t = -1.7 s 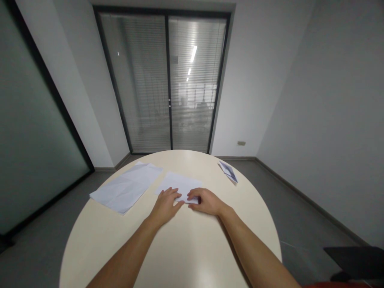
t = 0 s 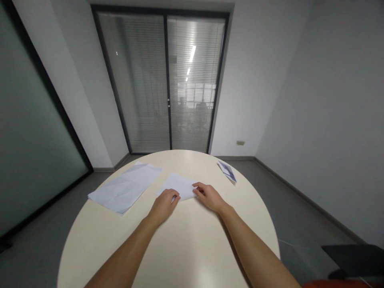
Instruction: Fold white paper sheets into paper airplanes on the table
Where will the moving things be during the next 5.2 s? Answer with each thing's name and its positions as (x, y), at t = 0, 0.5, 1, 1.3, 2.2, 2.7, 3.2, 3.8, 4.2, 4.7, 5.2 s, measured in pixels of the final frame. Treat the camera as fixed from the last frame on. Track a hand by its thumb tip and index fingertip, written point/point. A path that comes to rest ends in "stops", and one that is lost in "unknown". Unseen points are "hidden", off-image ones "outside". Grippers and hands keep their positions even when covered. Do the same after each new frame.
left hand: (179, 197)/(180, 198) (179, 200)/(182, 194) (181, 201)/(185, 196) (184, 204)/(187, 197) (182, 209)/(189, 198) (183, 210)/(190, 199) (185, 209)/(191, 200) (185, 211)/(190, 208) (185, 211)/(188, 212) (185, 203)/(186, 198) (184, 202)/(185, 196)
right hand: (194, 190)/(191, 187) (195, 192)/(190, 185) (194, 195)/(188, 192) (191, 197)/(186, 195) (188, 205)/(188, 190) (195, 194)/(194, 190) (190, 201)/(190, 190) (196, 193)/(193, 188) (196, 193)/(191, 190) (192, 199)/(189, 193) (189, 203)/(189, 203)

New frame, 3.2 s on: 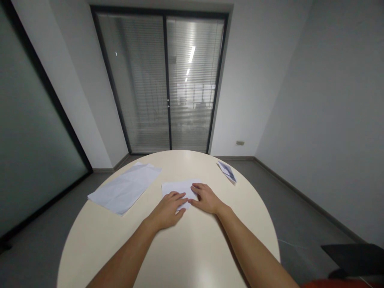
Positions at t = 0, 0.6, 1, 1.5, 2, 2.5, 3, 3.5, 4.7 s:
left hand: (185, 209)/(190, 200) (184, 211)/(189, 208) (184, 211)/(188, 212) (184, 203)/(185, 198) (184, 202)/(185, 196) (178, 196)/(177, 186) (176, 198)/(177, 185) (180, 201)/(182, 199) (182, 205)/(185, 194)
right hand: (190, 201)/(190, 190) (195, 193)/(193, 189) (195, 193)/(190, 190) (192, 199)/(188, 194) (189, 203)/(188, 203) (188, 205)/(189, 207) (190, 206)/(188, 201) (191, 206)/(186, 198) (195, 194)/(192, 192)

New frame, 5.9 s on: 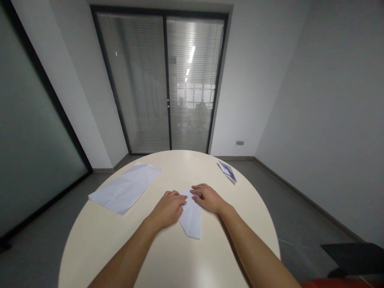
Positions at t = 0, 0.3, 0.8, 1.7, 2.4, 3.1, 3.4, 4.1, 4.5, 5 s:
white paper sheet being folded: (191, 215) (185, 210) (184, 208) (186, 200) stops
left hand: (181, 205)/(189, 204) (183, 205)/(185, 200) (181, 205)/(183, 193) (183, 205)/(184, 195) (186, 211)/(188, 199) (184, 202)/(185, 200) (181, 196)/(181, 198) (175, 198)/(179, 193) (174, 199)/(179, 193) (174, 200)/(182, 197)
right hand: (193, 197)/(190, 192) (194, 195)/(193, 197) (192, 201)/(189, 197) (189, 213)/(186, 195) (191, 211)/(187, 197) (192, 202)/(191, 198) (195, 195)/(193, 194) (197, 193)/(191, 190) (200, 193)/(192, 188) (202, 191)/(197, 186)

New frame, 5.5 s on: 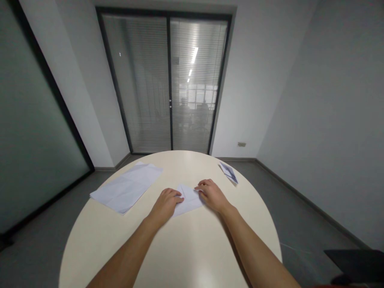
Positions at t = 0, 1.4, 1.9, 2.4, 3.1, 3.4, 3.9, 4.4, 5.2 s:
left hand: (179, 202)/(185, 201) (183, 201)/(184, 199) (182, 201)/(184, 199) (185, 201)/(184, 195) (183, 200)/(184, 196) (183, 201)/(184, 199) (183, 203)/(183, 201) (184, 202)/(184, 202) (188, 212)/(186, 201)
right hand: (200, 193)/(194, 191) (191, 200)/(186, 197) (191, 200)/(185, 194) (192, 200)/(187, 200) (193, 199)/(190, 199) (193, 200)/(190, 200) (194, 197)/(191, 189) (196, 195)/(192, 189) (196, 200)/(194, 199)

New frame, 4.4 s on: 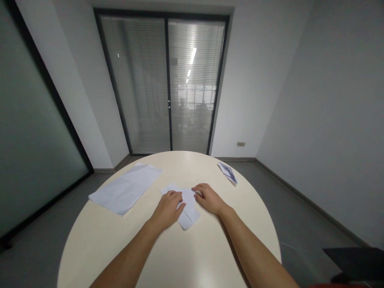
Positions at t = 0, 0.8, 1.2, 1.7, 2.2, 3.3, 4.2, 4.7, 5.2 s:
white paper sheet being folded: (186, 206) (183, 197) (185, 196) (186, 194) (187, 192) (186, 190) (186, 198) (187, 204) (189, 204)
left hand: (184, 203)/(184, 203) (187, 212)/(186, 201) (185, 209)/(188, 203) (180, 206)/(185, 203) (178, 200)/(179, 200) (173, 190)/(174, 188) (172, 198)/(174, 191) (183, 208)/(190, 198) (185, 211)/(190, 200)
right hand: (196, 195)/(191, 190) (196, 201)/(193, 200) (196, 204)/(193, 200) (194, 199)/(192, 198) (195, 194)/(195, 197) (199, 187)/(195, 185) (200, 192)/(196, 185) (188, 199)/(182, 191) (193, 200)/(186, 191)

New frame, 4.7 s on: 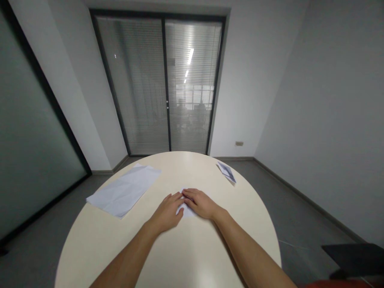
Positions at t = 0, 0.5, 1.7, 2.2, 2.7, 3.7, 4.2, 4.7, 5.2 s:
left hand: (182, 209)/(188, 199) (184, 212)/(189, 201) (182, 206)/(181, 196) (181, 206)/(183, 197) (172, 200)/(171, 196) (172, 202)/(168, 202) (172, 201)/(171, 202) (172, 200)/(172, 201) (174, 200)/(174, 202)
right hand: (187, 200)/(181, 193) (191, 201)/(185, 192) (194, 197)/(191, 193) (194, 195)/(191, 193) (197, 194)/(194, 191) (198, 194)/(196, 190) (198, 194)/(197, 190) (203, 193)/(202, 186) (203, 193)/(201, 186)

